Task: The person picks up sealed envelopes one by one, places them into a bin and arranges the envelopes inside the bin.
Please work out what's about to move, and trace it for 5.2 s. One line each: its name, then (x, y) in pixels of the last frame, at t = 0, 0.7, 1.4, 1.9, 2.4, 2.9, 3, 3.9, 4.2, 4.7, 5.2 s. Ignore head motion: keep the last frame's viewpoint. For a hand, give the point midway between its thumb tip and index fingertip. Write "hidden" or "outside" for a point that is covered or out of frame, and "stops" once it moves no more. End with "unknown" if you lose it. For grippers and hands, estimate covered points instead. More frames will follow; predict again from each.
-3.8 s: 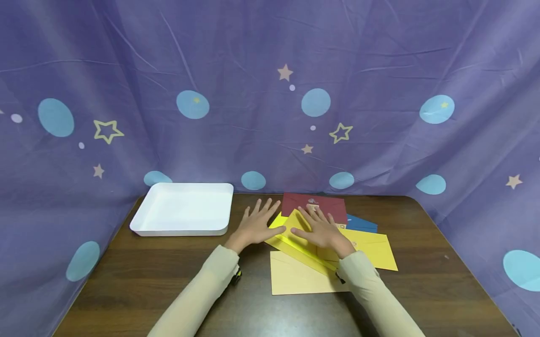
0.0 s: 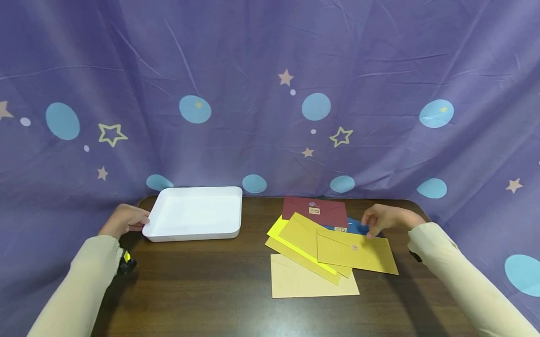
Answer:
white plastic bin: (195, 213) (214, 219) (221, 225) stops
left hand: (141, 221) (161, 223) (167, 230) (168, 230) (169, 228) (171, 225) stops
right hand: (360, 232) (362, 234) (359, 237) (358, 240) (366, 242) (370, 244) stops

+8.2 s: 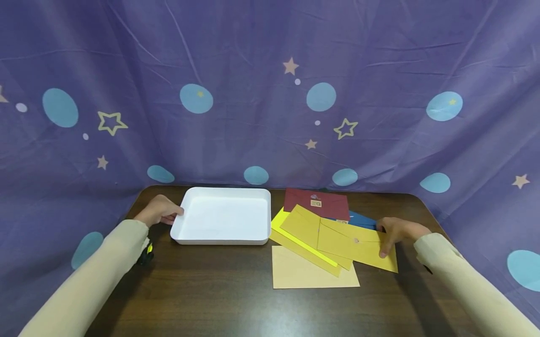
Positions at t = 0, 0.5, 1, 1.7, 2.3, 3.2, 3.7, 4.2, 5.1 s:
golden yellow sealed envelope: (357, 245) (357, 242) (357, 242) (354, 237) (354, 234) (353, 217) (340, 206) (316, 197) (281, 201)
right hand: (375, 245) (376, 242) (378, 238) (380, 232) (376, 228) (376, 212) (365, 202) (342, 193) (309, 191)

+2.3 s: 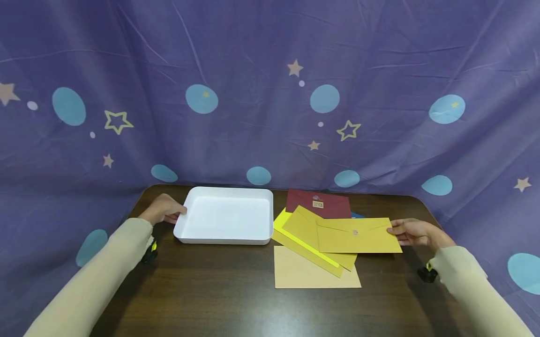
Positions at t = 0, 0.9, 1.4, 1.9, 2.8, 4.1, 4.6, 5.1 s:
golden yellow sealed envelope: (356, 235) (355, 218) (342, 206) (319, 198) (283, 201) (264, 207) (258, 207) (250, 209)
right hand: (378, 229) (378, 213) (367, 203) (344, 194) (312, 192) (290, 193) (282, 194) (270, 195)

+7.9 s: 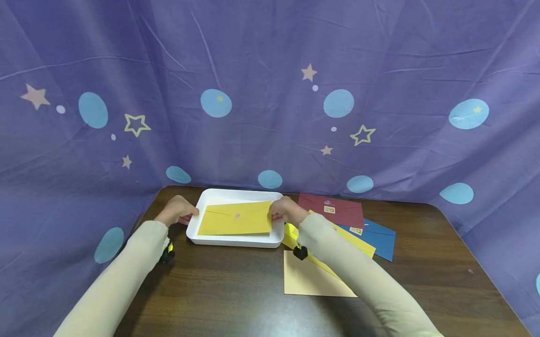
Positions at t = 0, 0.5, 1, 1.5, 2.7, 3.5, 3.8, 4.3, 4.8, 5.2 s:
right hand: (266, 210) (267, 208) (266, 208) (264, 214) (271, 208) (309, 212) (325, 221) (352, 232) (359, 242) (362, 247)

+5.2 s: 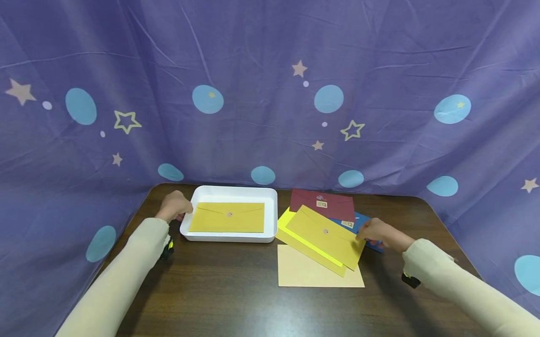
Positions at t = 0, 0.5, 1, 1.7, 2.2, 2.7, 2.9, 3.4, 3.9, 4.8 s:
golden yellow sealed envelope: (326, 237) (326, 237) (325, 237) (326, 237) (327, 234) (327, 231) (327, 229) (327, 224) (327, 221) (324, 213)
right hand: (353, 239) (350, 241) (350, 242) (350, 245) (352, 243) (351, 242) (353, 240) (359, 232) (353, 224) (352, 212)

